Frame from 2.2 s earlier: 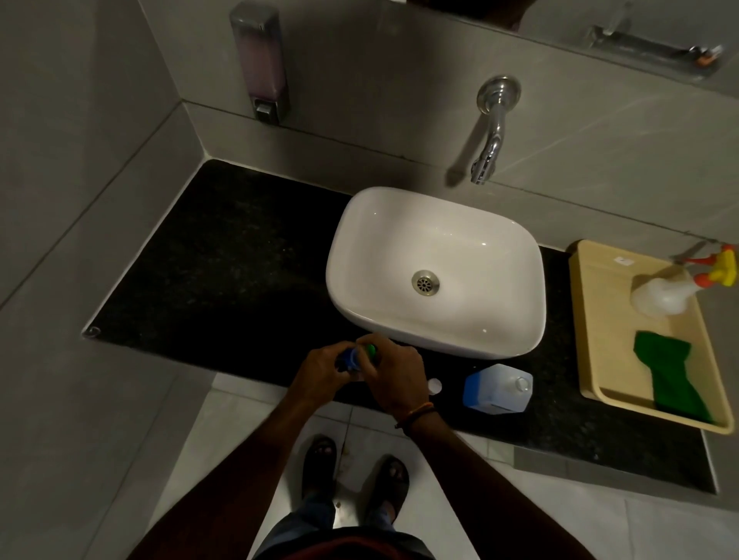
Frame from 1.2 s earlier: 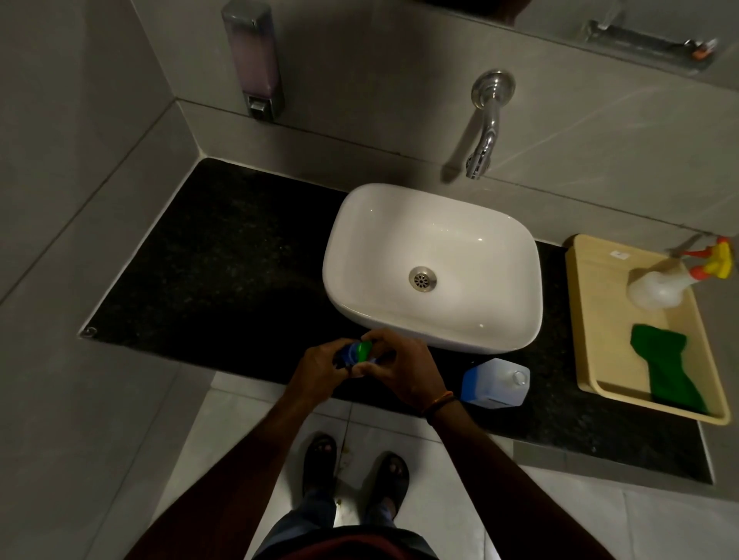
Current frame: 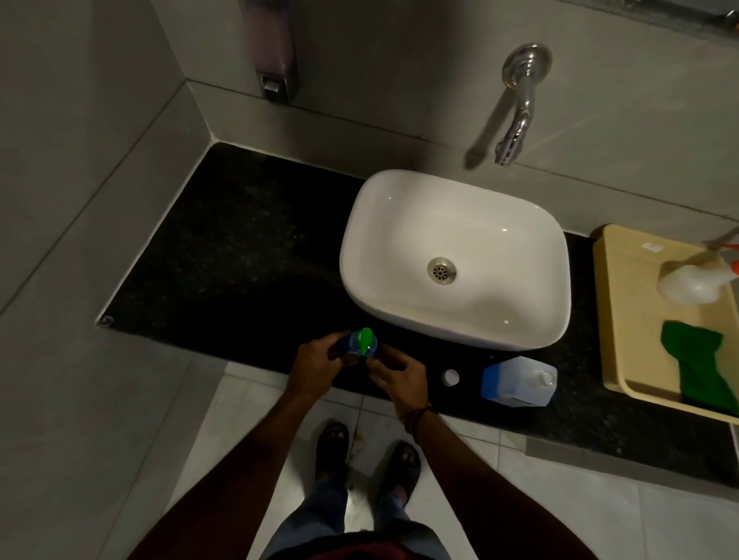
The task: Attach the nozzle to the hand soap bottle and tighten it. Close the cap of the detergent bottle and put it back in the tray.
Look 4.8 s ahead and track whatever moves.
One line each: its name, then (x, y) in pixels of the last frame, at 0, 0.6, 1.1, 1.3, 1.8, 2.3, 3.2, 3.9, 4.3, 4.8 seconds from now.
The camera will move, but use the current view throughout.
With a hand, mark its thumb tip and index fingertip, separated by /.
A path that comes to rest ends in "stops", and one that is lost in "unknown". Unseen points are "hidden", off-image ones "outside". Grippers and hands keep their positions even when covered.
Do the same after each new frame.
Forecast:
blue hand soap bottle: (359, 348) (310, 285) (317, 275) (319, 274) stops
green pump nozzle: (366, 339) (309, 269) (316, 258) stops
small white bottle cap: (450, 378) (450, 378) (450, 378) (450, 378) (450, 378) (450, 378) (475, 376) (546, 380) stops
left hand: (357, 362)/(351, 335) (309, 301)/(304, 279) (314, 291)/(309, 268) (315, 290)/(310, 267) (315, 312)/(307, 292) (400, 395)/(397, 374) (480, 380)/(481, 371) (557, 390)/(567, 372) (558, 391)/(569, 372) (566, 396)/(572, 371)
right hand: (368, 362)/(375, 348) (318, 304)/(326, 295) (322, 291)/(331, 285) (323, 290)/(331, 286) (329, 314)/(339, 306) (407, 403)/(419, 391) (510, 403)/(537, 371) (515, 402)/(533, 368) stops

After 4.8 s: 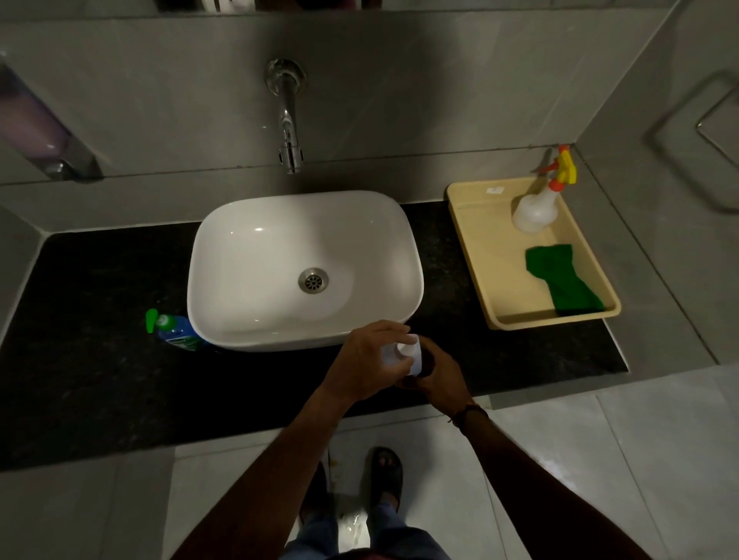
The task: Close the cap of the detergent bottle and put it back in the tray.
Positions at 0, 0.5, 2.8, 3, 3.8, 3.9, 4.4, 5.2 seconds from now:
translucent bottle of blue detergent: (405, 358) (406, 358) (409, 358) (408, 358) (408, 358) (407, 359) (423, 359) (492, 200)
small white bottle cap: (404, 350) (404, 348) (405, 351) (404, 350) (404, 349) (403, 348) (438, 340) (503, 175)
left hand: (413, 360)/(414, 335) (416, 358)/(414, 335) (412, 357)/(416, 336) (412, 358)/(414, 336) (415, 358)/(411, 336) (413, 359)/(409, 335) (407, 308)/(407, 307) (473, 243)/(464, 220)
right hand: (398, 377)/(405, 345) (395, 376)/(403, 343) (417, 360)/(423, 356) (402, 380)/(406, 340) (398, 380)/(406, 341) (388, 383)/(407, 342) (400, 376)/(435, 357) (476, 214)/(496, 209)

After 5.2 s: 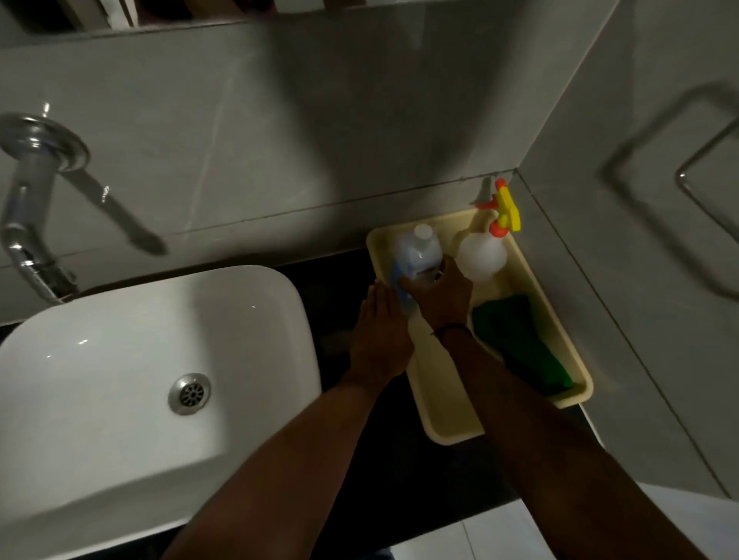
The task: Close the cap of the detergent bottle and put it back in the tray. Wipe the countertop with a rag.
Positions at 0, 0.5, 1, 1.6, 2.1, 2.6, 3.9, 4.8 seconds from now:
translucent bottle of blue detergent: (416, 261) (405, 246) (395, 239) stops
small white bottle cap: (423, 233) (412, 219) (396, 210) stops
green rag: (521, 342) (521, 342) (521, 342) (502, 322) (500, 317) (363, 486) (235, 529) (326, 478)
left hand: (398, 319)/(386, 287) (401, 321)/(384, 288) (406, 320)/(386, 288) (433, 391)/(404, 356) (431, 403)/(402, 366) outside/(262, 521) outside outside
right hand: (399, 280)/(427, 266) (409, 269)/(419, 252) (405, 263)/(410, 253) (497, 343)/(503, 316) (500, 331)/(491, 310) (368, 541)/(347, 496) outside/(196, 558) (273, 534)/(290, 489)

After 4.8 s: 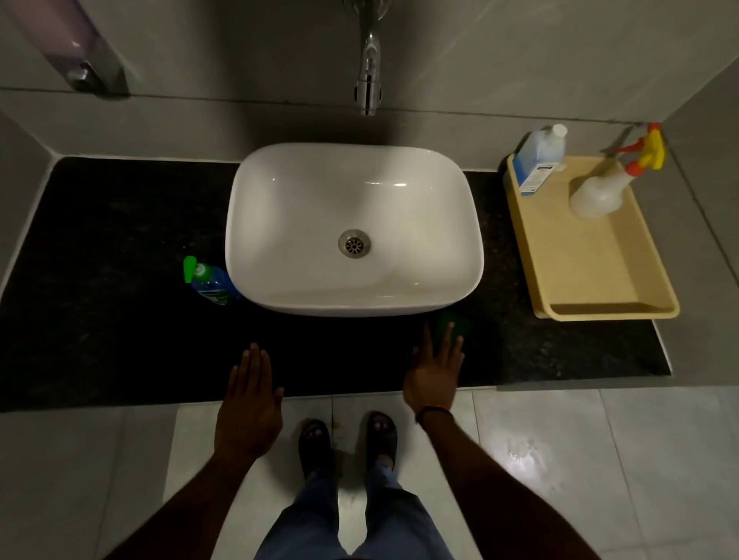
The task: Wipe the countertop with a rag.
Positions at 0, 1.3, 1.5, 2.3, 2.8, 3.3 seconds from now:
green rag: (450, 330) (477, 338) (385, 336) (447, 326) (550, 308) (636, 250)
left hand: (276, 386)/(259, 356) (275, 387)/(259, 357) (274, 387)/(259, 357) (275, 389)/(259, 358) (414, 387)/(405, 350) (559, 296)/(544, 262)
right hand: (418, 350)/(430, 326) (433, 349)/(453, 331) (350, 360)/(366, 333) (430, 360)/(429, 329) (548, 352)/(542, 308) (634, 280)/(623, 252)

